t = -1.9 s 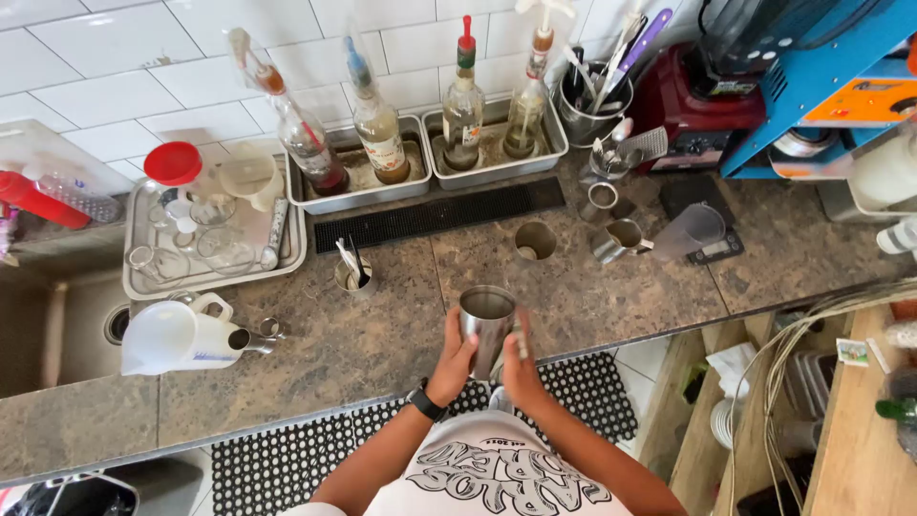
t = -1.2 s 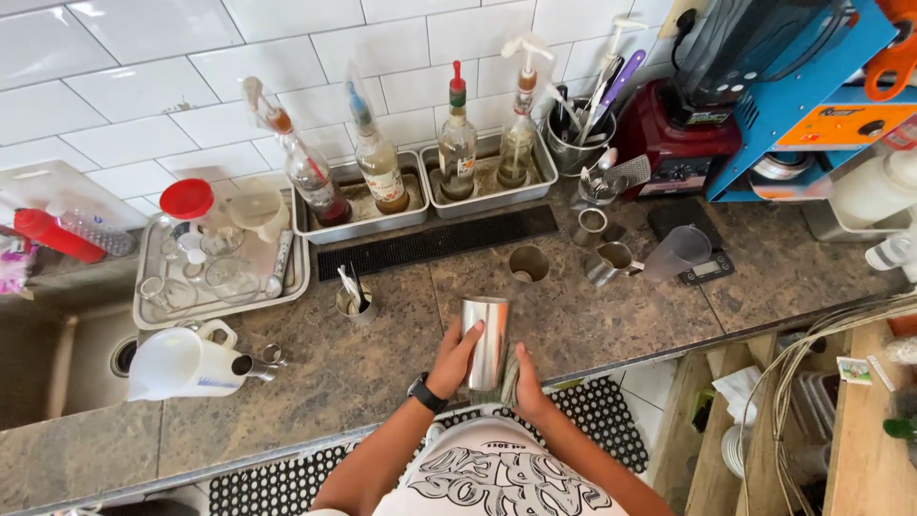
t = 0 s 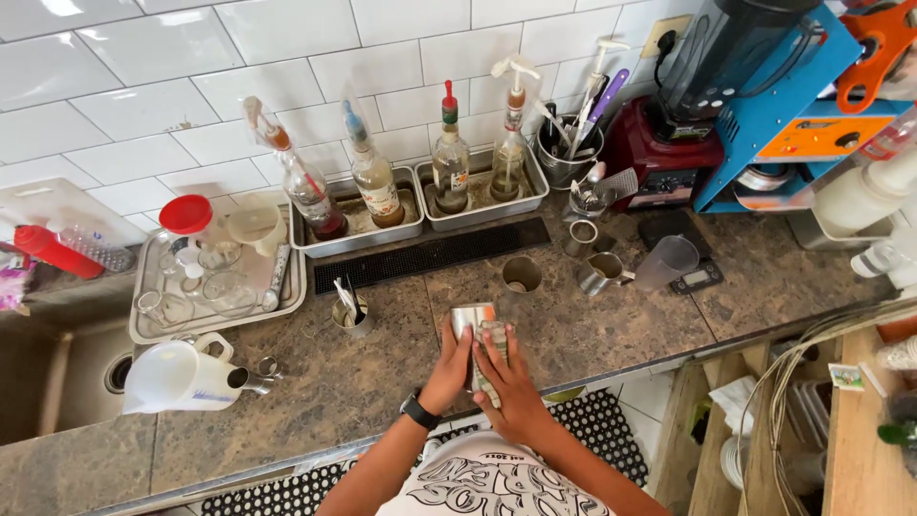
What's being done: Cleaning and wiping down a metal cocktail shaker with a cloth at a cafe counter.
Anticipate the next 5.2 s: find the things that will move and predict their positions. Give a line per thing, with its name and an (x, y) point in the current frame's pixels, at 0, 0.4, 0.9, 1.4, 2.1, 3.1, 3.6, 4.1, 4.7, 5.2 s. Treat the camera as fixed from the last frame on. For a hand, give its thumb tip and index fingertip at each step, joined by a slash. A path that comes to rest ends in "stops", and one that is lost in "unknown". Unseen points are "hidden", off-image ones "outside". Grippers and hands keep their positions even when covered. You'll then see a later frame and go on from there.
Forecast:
stainless steel cocktail shaker tin: (473, 335) (469, 336) (462, 333) (479, 358) (471, 344) (481, 346) (473, 342) (473, 359) (491, 362) (482, 369)
grey-green cloth: (491, 355) (484, 359) (488, 357) (504, 388) (498, 388) (526, 348) (517, 344) (497, 358) (519, 368) (505, 382)
left hand: (464, 332)/(454, 310) (458, 332)/(445, 321) (475, 343)/(445, 310) (477, 347)/(477, 327) (473, 345)/(462, 313) (468, 351)/(459, 338) (472, 355)/(438, 327) (493, 390)/(469, 325) (495, 381)/(479, 335) (483, 368)/(475, 334)
right hand: (474, 389)/(475, 342) (465, 399)/(459, 355) (483, 381)/(493, 329) (512, 356)/(489, 348) (501, 360)/(484, 373) (506, 354)/(531, 321) (513, 346)/(524, 310) (490, 377)/(489, 324) (509, 370)/(520, 315) (510, 351)/(518, 315)

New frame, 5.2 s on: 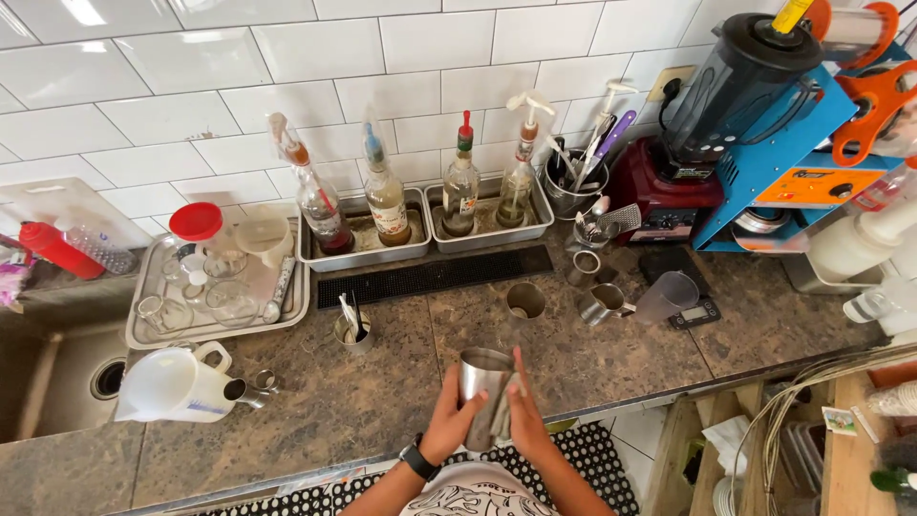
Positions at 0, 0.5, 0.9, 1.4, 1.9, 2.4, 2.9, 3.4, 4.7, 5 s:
stainless steel cocktail shaker tin: (483, 396) (457, 377) (481, 382) (484, 390) (475, 374) (466, 375) (464, 388) (459, 392) (483, 374) (480, 379)
grey-green cloth: (506, 410) (485, 424) (525, 390) (516, 415) (523, 383) (503, 383) (491, 396) (485, 406) (527, 378) (524, 378)
left hand: (483, 395)/(477, 360) (454, 374)/(452, 351) (485, 413)/(455, 358) (489, 425)/(462, 359) (481, 392)/(444, 354) (480, 401)/(449, 351) (475, 404)/(452, 355) (461, 378)/(457, 372) (487, 402)/(451, 346) (467, 379)/(480, 377)
right hand: (513, 379)/(520, 342) (493, 390)/(470, 390) (535, 381)/(517, 357) (538, 375)/(507, 371) (511, 383)/(528, 355) (497, 388)/(500, 356) (487, 397)/(487, 353) (481, 408)/(492, 356) (538, 366)/(524, 349) (500, 388)/(524, 356)

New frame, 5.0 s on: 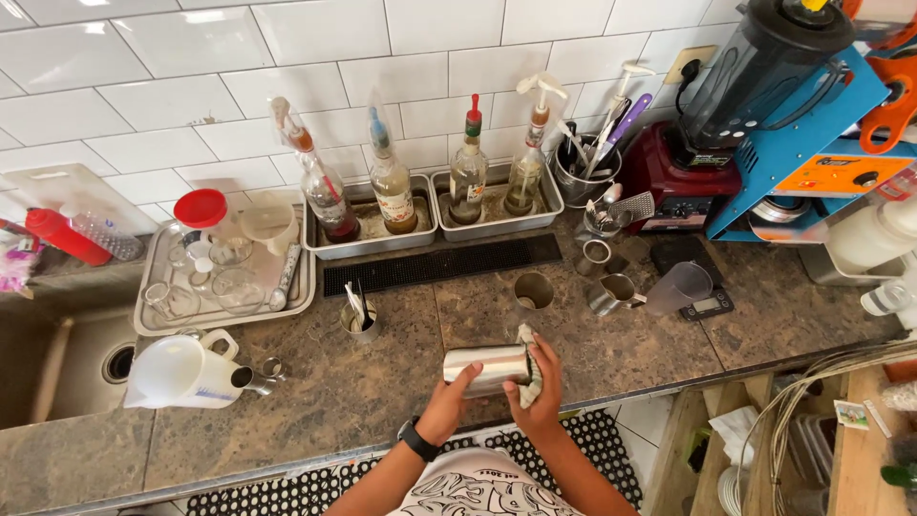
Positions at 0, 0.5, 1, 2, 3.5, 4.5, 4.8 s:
stainless steel cocktail shaker tin: (486, 368) (484, 360) (462, 363) (489, 360) (476, 369) (479, 393) (491, 379)
grey-green cloth: (530, 368) (528, 363) (489, 371) (537, 357) (505, 373) (504, 420) (507, 403)
left hand: (473, 369)/(486, 366) (485, 377)/(449, 331) (466, 365)/(449, 335) (475, 363)/(461, 329) (500, 388)/(487, 341) (463, 354)/(473, 332) (475, 355)/(474, 337)
right hand: (505, 379)/(530, 346) (510, 371)/(531, 334) (473, 398)/(472, 351) (527, 354)/(533, 330) (497, 383)/(496, 343) (511, 383)/(475, 381) (523, 374)/(500, 370)

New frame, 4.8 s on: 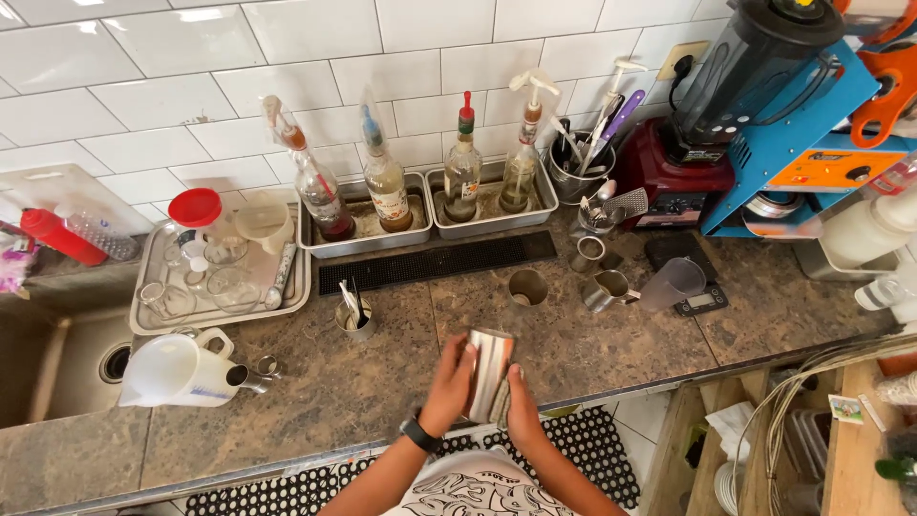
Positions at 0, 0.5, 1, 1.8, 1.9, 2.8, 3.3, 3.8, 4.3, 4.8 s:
stainless steel cocktail shaker tin: (487, 376) (478, 370) (471, 365) (479, 373) (487, 377) (476, 364) (491, 377) (477, 369) stops
grey-green cloth: (503, 400) (492, 417) (489, 420) (499, 410) (506, 403) (494, 397) (511, 387) (496, 399) stops
left hand: (472, 351)/(470, 334) (472, 352)/(474, 339) (463, 350)/(465, 336) (475, 364)/(469, 337) (487, 371)/(481, 352) (474, 361)/(462, 331) (490, 373)/(479, 339) (469, 361)/(463, 335) (477, 354)/(471, 328) (483, 357)/(468, 330)
right hand: (519, 371)/(497, 367) (506, 380)/(486, 374) (498, 382)/(470, 385) (512, 373)/(474, 382) (521, 367)/(495, 363) (508, 372)/(493, 339) (532, 361)/(495, 356) (507, 371)/(484, 367) (514, 374)/(496, 363) (496, 387)/(505, 359)

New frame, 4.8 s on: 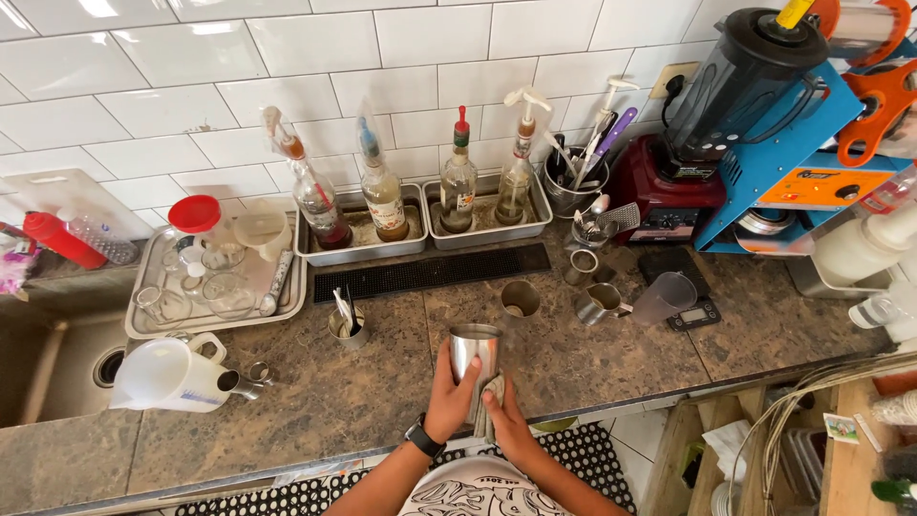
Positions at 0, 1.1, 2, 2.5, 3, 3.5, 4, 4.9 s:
stainless steel cocktail shaker tin: (476, 370) (465, 384) (447, 391) (410, 416) (427, 408) (457, 411) (464, 413) (478, 419)
grey-green cloth: (490, 404) (488, 407) (477, 403) (450, 402) (465, 392) (477, 432) (481, 430) (501, 436)
left hand: (476, 362)/(463, 336) (468, 382)/(464, 347) (446, 416)/(419, 360) (393, 405)/(422, 413) (410, 412)/(409, 409) (449, 414)/(461, 409) (459, 422)/(459, 398) (480, 433)/(474, 394)
right hand: (489, 393)/(500, 366) (500, 378)/(471, 375) (493, 368)/(472, 359) (423, 428)/(453, 374) (448, 410)/(470, 370) (470, 444)/(473, 395) (475, 450)/(481, 386) (513, 400)/(488, 400)

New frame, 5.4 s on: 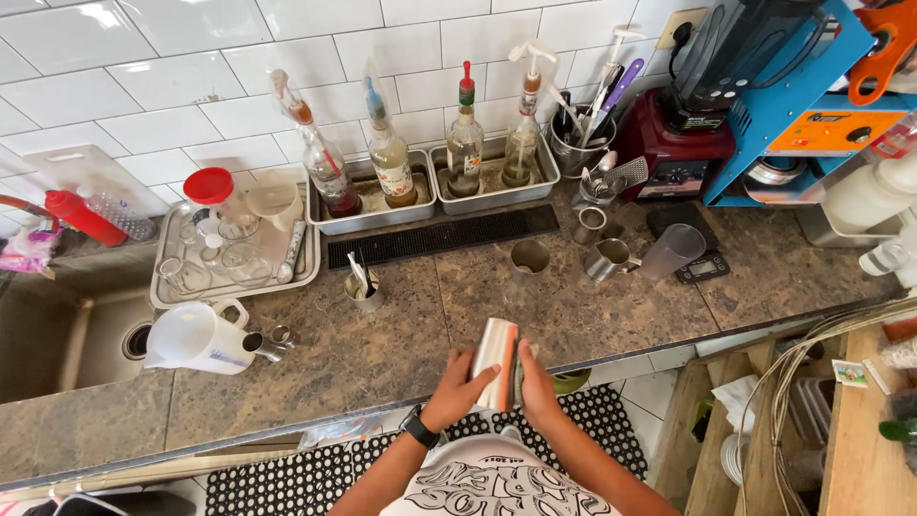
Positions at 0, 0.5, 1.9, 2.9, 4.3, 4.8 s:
stainless steel cocktail shaker tin: (493, 364) (493, 362) (484, 369) (473, 341) (485, 346) (502, 360)
grey-green cloth: (517, 376) (517, 374) (517, 348) (495, 355) (504, 370) (522, 364)
left hand: (494, 370)/(478, 348) (493, 367)/(478, 350) (482, 382)/(479, 342) (463, 347)/(476, 343) (484, 346)/(475, 327) (502, 362)/(489, 323)
right hand: (527, 345)/(504, 353) (522, 342)/(512, 345) (504, 355)/(504, 321) (486, 367)/(486, 321) (511, 339)/(487, 352) (535, 329)/(514, 315)

